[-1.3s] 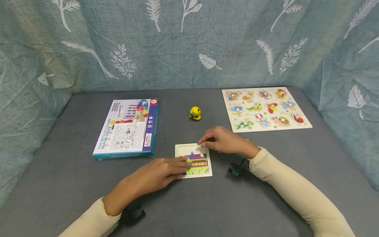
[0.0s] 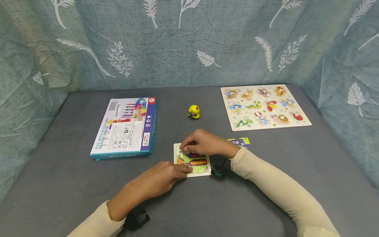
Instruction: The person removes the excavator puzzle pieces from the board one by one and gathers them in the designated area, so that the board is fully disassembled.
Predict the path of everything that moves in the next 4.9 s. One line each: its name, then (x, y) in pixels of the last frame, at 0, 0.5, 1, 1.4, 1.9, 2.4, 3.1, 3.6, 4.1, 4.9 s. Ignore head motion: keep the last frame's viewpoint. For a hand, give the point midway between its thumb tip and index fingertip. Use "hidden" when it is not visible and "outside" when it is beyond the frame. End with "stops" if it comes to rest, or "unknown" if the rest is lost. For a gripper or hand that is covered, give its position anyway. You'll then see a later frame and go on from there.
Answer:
green and orange jigsaw piece: (183, 159) (183, 158) (183, 158) (183, 158) (183, 158) (187, 153) (199, 152) (207, 152) (217, 153) (222, 157)
right hand: (175, 149) (175, 150) (174, 151) (173, 152) (174, 153) (178, 147) (189, 146) (197, 145) (206, 147) (209, 151)

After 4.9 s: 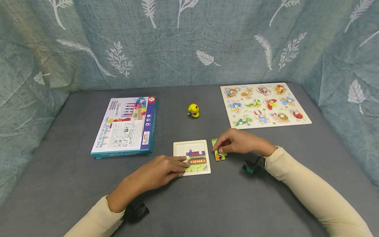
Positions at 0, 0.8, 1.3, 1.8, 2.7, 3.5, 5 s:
right hand: (208, 150) (203, 145) (195, 146) (189, 148) (185, 149) stops

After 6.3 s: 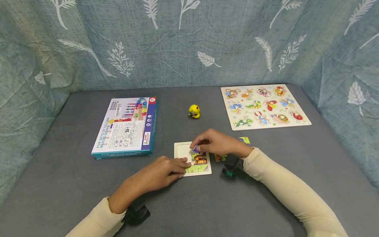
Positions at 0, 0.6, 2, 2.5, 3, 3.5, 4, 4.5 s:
purple, green and orange jigsaw piece: (198, 153) (206, 150) (227, 150) (230, 153) (232, 155) stops
right hand: (187, 148) (196, 143) (215, 143) (218, 147) (222, 149) (223, 147) (220, 144) (205, 142)

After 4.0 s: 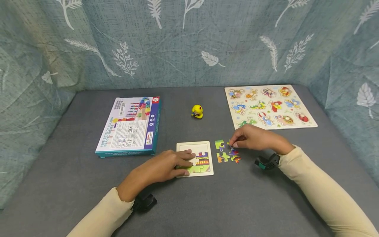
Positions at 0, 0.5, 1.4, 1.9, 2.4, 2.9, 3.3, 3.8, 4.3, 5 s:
purple jigsaw piece with excavator track: (203, 158) (203, 158) (203, 158) (203, 158) (203, 158) (202, 157) (202, 157) (203, 158) (208, 153) (225, 149)
right hand: (223, 145) (208, 143) (194, 148) (192, 149) (191, 151) (193, 152) (193, 153) (193, 154) (199, 149) (215, 146)

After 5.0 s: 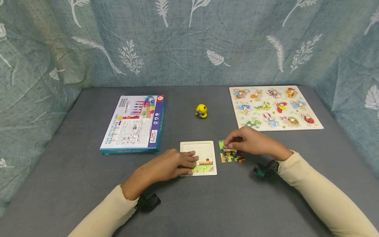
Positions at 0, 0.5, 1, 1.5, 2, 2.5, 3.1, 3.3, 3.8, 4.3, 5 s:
purple jigsaw piece with excavator track: (230, 149) (238, 148) (245, 150) (250, 154) stops
left hand: (188, 167) (188, 167) (188, 168) (189, 167) (189, 168) (188, 168) (188, 162) (183, 159) (178, 163) (176, 166) (177, 170)
right hand: (219, 145) (226, 144) (234, 146) (237, 149) (240, 150) (240, 146) (229, 142) (224, 144) (213, 149) (197, 151) (185, 156)

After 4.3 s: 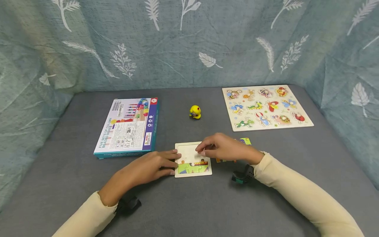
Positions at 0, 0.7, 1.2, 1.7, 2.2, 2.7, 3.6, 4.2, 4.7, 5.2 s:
green and blue corner jigsaw piece: (183, 169) (183, 169) (183, 169) (183, 169) (183, 168) (183, 167) (184, 167) (194, 167) (205, 165) (216, 167)
left hand: (171, 167) (172, 172) (172, 171) (172, 171) (172, 171) (172, 167) (172, 168) (174, 167) (179, 165) (179, 166)
right hand: (192, 152) (180, 157) (179, 158) (177, 158) (177, 159) (175, 160) (176, 164) (185, 159) (195, 158) (205, 160)

